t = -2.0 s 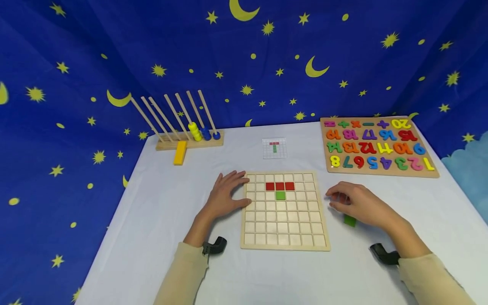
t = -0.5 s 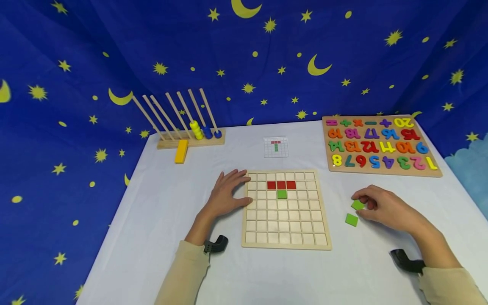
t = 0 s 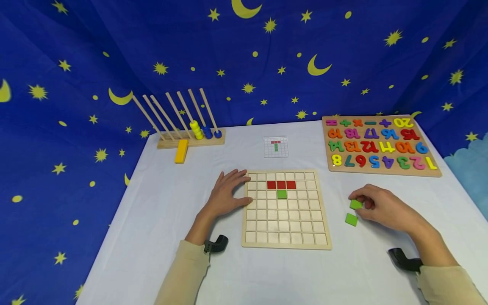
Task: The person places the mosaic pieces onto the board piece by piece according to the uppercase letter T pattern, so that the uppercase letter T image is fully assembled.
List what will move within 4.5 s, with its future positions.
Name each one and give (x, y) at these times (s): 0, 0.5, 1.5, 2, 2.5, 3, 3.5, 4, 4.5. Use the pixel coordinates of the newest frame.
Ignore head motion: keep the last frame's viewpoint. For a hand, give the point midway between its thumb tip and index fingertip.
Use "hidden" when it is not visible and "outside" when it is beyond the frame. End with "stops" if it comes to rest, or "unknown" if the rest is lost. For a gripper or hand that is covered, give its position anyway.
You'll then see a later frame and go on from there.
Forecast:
green square mosaic tile: (356, 204) (351, 202) (341, 198) (337, 199) (336, 200) (336, 201) (335, 202) (334, 203) (329, 204)
right hand: (351, 205) (346, 203) (337, 199) (333, 201) (332, 203) (332, 204) (331, 204) (329, 204) (325, 205)

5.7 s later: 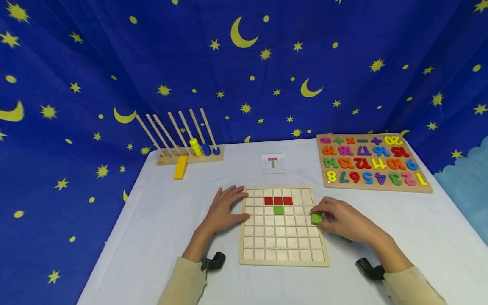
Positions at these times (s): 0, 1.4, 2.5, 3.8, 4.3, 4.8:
green square mosaic tile: (316, 219) (306, 220) (294, 219) (281, 218) stops
right hand: (312, 220) (301, 222) (289, 221) (276, 220) stops

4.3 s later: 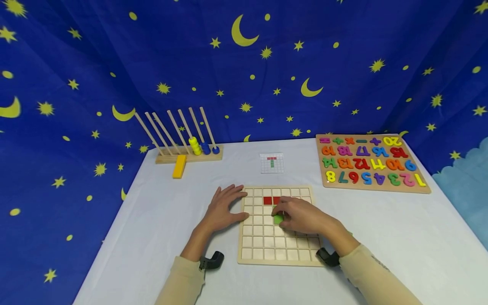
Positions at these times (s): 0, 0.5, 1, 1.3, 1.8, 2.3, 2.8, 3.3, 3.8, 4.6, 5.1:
right hand: (275, 222) (276, 220) (283, 217) (289, 218) (300, 221) (312, 225) (324, 226) (338, 229) (340, 236) (341, 238) (336, 237)

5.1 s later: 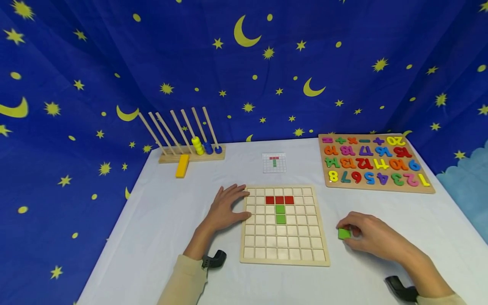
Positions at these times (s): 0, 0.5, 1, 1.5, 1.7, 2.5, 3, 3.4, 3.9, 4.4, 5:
green square mosaic tile: (344, 233) (339, 232) (335, 232) (331, 231) (328, 230) (326, 230) (324, 229) (322, 230) (317, 227) (311, 226) (306, 227)
right hand: (338, 237) (332, 236) (329, 235) (325, 233) (323, 233) (320, 232) (318, 232) (316, 232) (311, 230) (306, 229) (300, 229)

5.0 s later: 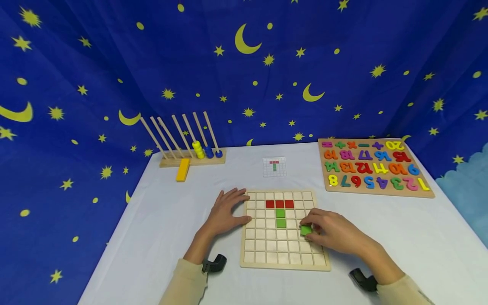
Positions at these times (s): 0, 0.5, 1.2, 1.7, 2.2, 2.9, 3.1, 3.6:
green square mosaic tile: (306, 230) (303, 231) (297, 231) (293, 231) (286, 231) (281, 232) stops
right hand: (301, 233) (298, 232) (292, 233) (288, 233) (282, 234) (277, 235) stops

